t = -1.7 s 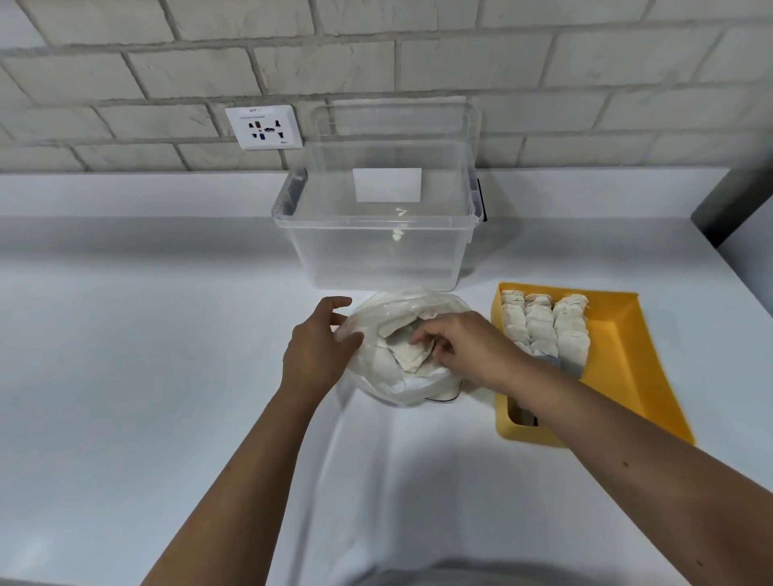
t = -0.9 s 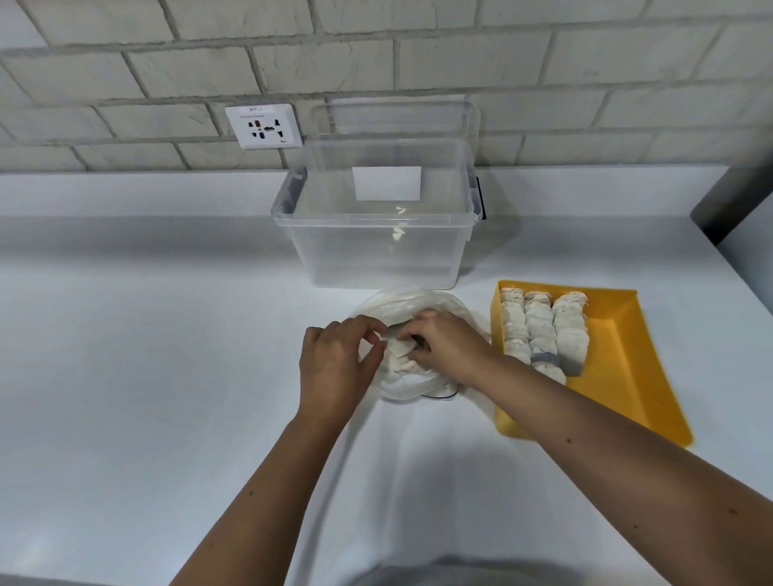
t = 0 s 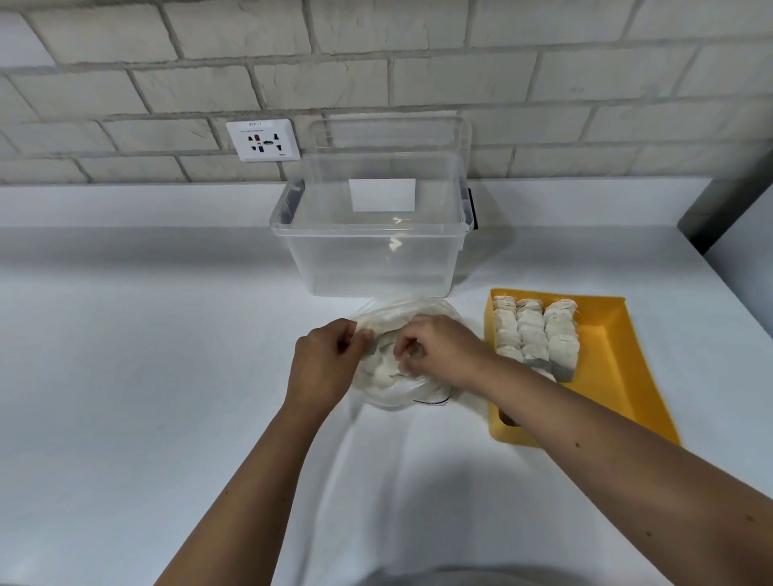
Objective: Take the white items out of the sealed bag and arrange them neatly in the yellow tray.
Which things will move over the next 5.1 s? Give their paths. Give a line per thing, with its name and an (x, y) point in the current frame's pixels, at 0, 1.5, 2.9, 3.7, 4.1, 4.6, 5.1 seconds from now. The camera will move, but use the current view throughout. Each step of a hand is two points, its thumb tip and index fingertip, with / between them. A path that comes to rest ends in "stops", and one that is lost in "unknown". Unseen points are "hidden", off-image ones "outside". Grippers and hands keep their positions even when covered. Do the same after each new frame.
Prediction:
small bunch of white tea bags: (366, 332) (366, 336) (367, 338) (360, 337) (379, 331) (385, 348) (376, 344)
left hand: (368, 328)/(365, 349) (359, 328)/(366, 332) (353, 332)/(364, 342) (345, 328)/(357, 336) (374, 325)/(385, 336) (380, 336)/(386, 345) (369, 333)/(373, 345)
right hand: (400, 366)/(396, 355) (407, 325)/(405, 325) (411, 339)/(411, 339) (404, 339)/(407, 336) (397, 343)/(399, 336) (389, 321)/(394, 320) (417, 373)/(399, 367)

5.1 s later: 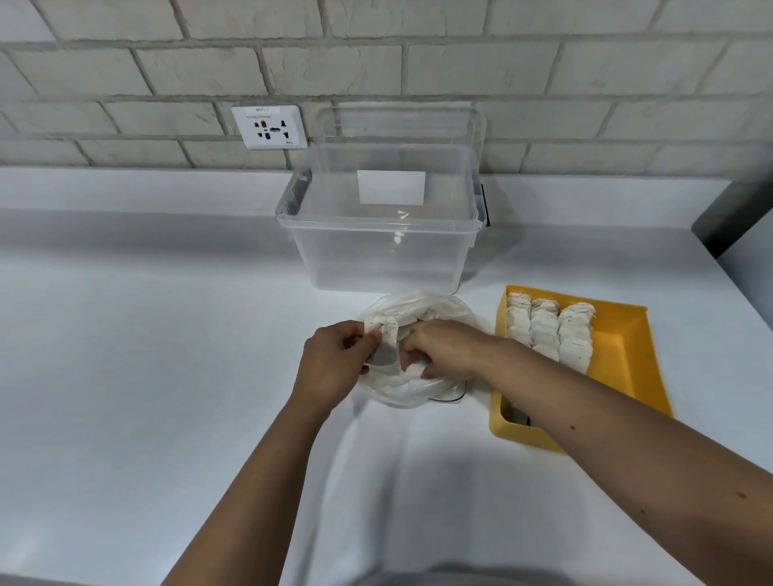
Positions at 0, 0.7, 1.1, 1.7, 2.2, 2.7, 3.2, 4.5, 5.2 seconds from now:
small bunch of white tea bags: (382, 342) (453, 341) (517, 349) (529, 342) (556, 348) (561, 342) (561, 345) (539, 355) (544, 338)
white tea bag: (415, 366) (558, 332) (592, 395) (570, 374) (596, 382) (596, 382) (596, 382) hidden hidden
white tea bag: hidden hidden hidden hidden hidden hidden hidden (572, 377) (598, 385)
left hand: (375, 330)/(379, 343) (446, 328)/(447, 348) (518, 337)/(513, 353) (524, 330)/(527, 342) (551, 339)/(549, 344) (548, 338)/(545, 338) (544, 325)/(548, 344) (523, 337)/(528, 353) (546, 335)/(537, 339)
right hand: (423, 371)/(404, 365) (566, 328)/(569, 326) (592, 386)/(594, 383) (571, 360)/(582, 351) (565, 340)/(574, 334) (579, 334)/(578, 331) (576, 341)/(582, 336) (587, 363)/(590, 361) (583, 343)/(597, 344)

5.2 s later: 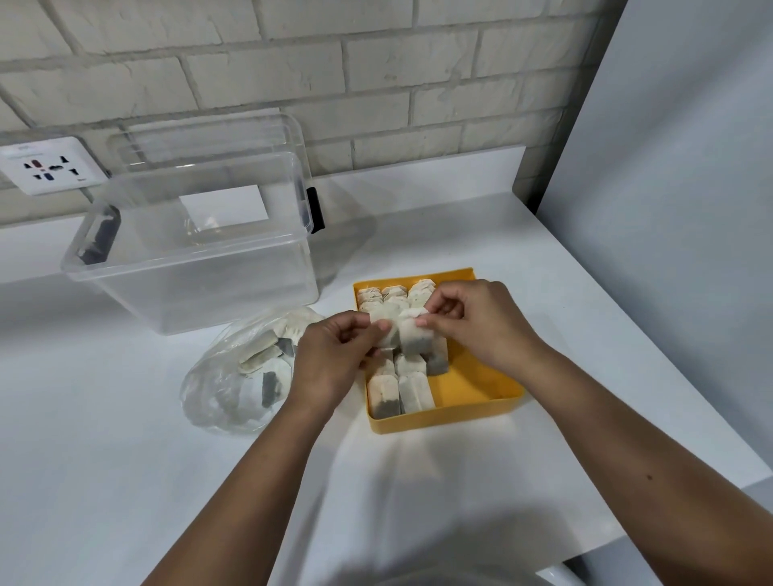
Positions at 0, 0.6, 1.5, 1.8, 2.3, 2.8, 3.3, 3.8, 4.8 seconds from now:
small bunch of white tea bags: (383, 326) (378, 331) (436, 334) (444, 374) (437, 364) stops
white tea bag: (414, 331) (439, 361) (439, 367) hidden hidden hidden hidden hidden hidden
small bunch of white tea bags: hidden hidden hidden hidden hidden hidden (272, 384) (255, 378) (209, 367)
left hand: (385, 323)/(381, 328) (375, 323)/(376, 333) (406, 326)/(410, 325) (371, 335)/(376, 334) (354, 331)/(361, 331) (226, 346)/(229, 339) (251, 400)/(229, 346) (244, 382)/(241, 371) (194, 367)/(195, 375)
right hand: (416, 321)/(427, 318) (442, 348)/(446, 345) (441, 336)/(458, 338) (445, 371)/(461, 375) (415, 343)/(425, 316) (285, 350)/(276, 346) (260, 382)/(284, 357) (262, 374)/(258, 367) (247, 357)/(259, 359)

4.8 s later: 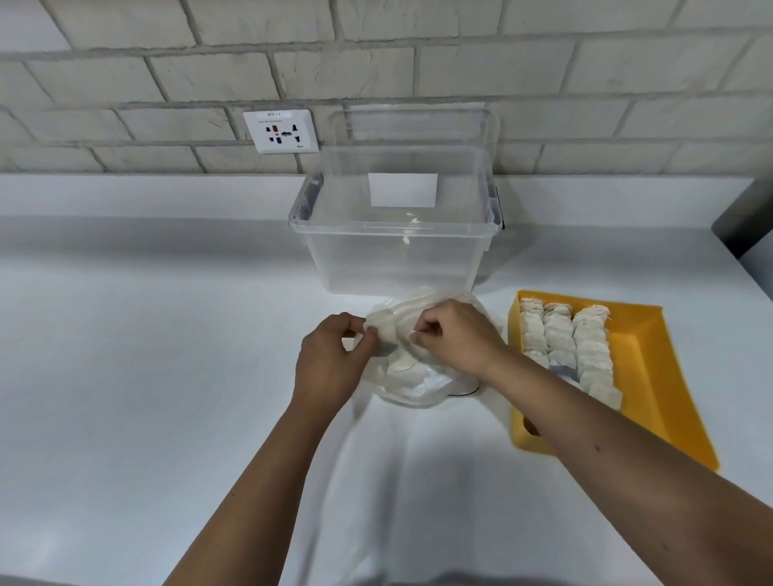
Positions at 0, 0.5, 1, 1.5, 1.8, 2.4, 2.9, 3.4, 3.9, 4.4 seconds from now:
small bunch of white tea bags: (382, 333) (398, 318) (422, 325) (427, 336) (435, 328) (433, 333) (380, 320) (385, 325) (412, 338) (391, 331)
left hand: (371, 329)/(370, 336) (385, 323)/(390, 305) (402, 316)/(414, 319) (420, 331)/(418, 336) (411, 324)/(421, 328) (407, 312)/(425, 327) (374, 309)/(371, 318) (366, 316)/(372, 320) (392, 324)/(401, 333) (380, 316)/(380, 322)
right hand: (409, 334)/(417, 338) (452, 327)/(452, 333) (433, 322)/(429, 324) (426, 319)/(426, 322) (440, 310)/(435, 308) (434, 316)/(432, 317) (428, 331)/(423, 329) (401, 357)/(399, 360) (419, 316)/(414, 316) (446, 301)/(441, 300)

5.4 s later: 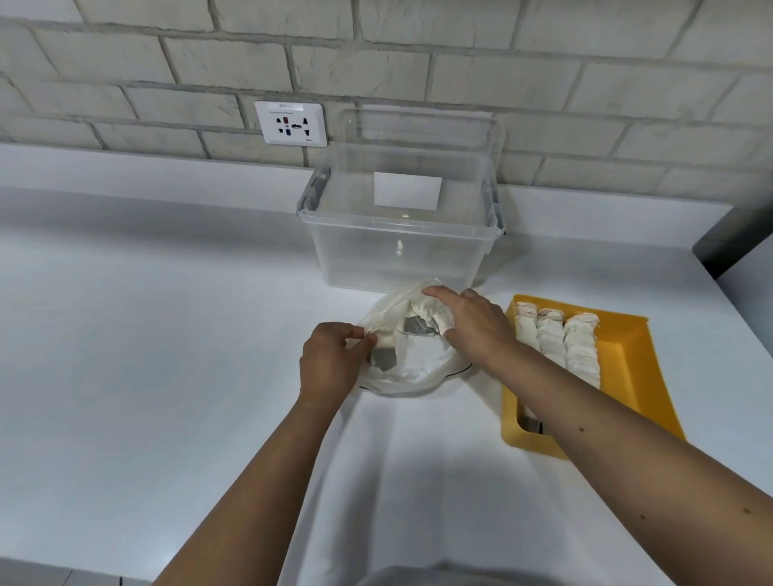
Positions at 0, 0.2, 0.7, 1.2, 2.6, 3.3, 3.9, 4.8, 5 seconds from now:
small bunch of white tea bags: (383, 349) (378, 340) (378, 338) (380, 325) (560, 379) (574, 386) (568, 385) (581, 387) (568, 382)
white tea bag: hidden hidden hidden (429, 327) (595, 421) (609, 433) hidden hidden hidden
white tea bag: hidden hidden hidden hidden hidden (612, 390) (588, 428) (613, 433) (613, 433)
left hand: (372, 334)/(369, 342) (360, 327)/(355, 332) (361, 326)/(356, 329) (366, 316)/(360, 318) (552, 367)/(550, 370) (576, 371)/(564, 373) (565, 371)/(563, 377) (580, 374)/(565, 375) (572, 372)/(560, 372)
right hand: (454, 328)/(424, 287) (461, 300)/(426, 259) (430, 330)/(431, 312) (436, 319)/(439, 315) (592, 404)/(601, 406) (619, 381)/(633, 382) (595, 426)/(600, 414) (599, 381)/(613, 377) (605, 377)/(620, 379)

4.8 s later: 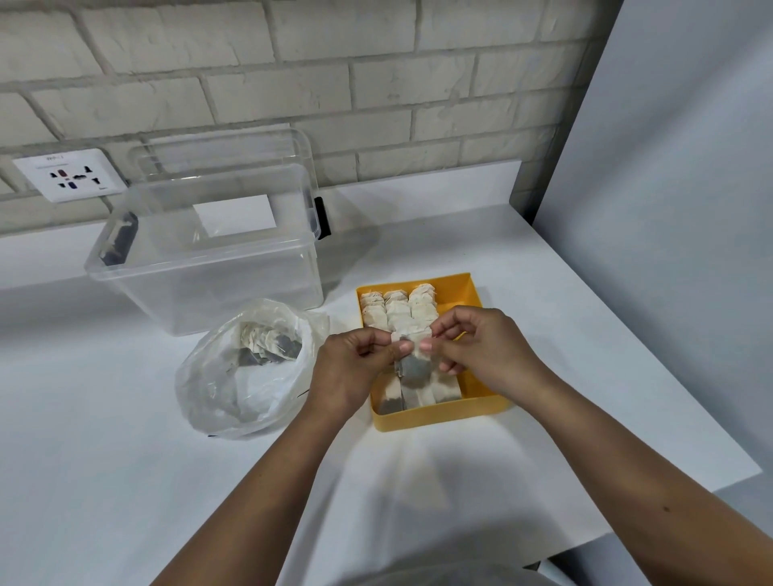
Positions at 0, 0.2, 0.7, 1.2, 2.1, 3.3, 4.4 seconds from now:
small bunch of white tea bags: (412, 356) (404, 355) (401, 350) (397, 351) (424, 340) (450, 305) (438, 304)
white tea bag: hidden (423, 353) (433, 352) (445, 386) (445, 384) (445, 384) hidden
left hand: (409, 345)/(400, 349) (404, 345)/(396, 348) (398, 341)/(394, 347) (393, 344)/(391, 350) (415, 334)/(412, 334) (433, 317)/(407, 270) (244, 366)/(240, 323)
right hand: (422, 346)/(433, 338) (427, 341)/(439, 338) (439, 343)/(446, 341) (450, 391)/(449, 374) (422, 332)/(426, 318) (450, 283)/(457, 280) (269, 350)/(260, 340)

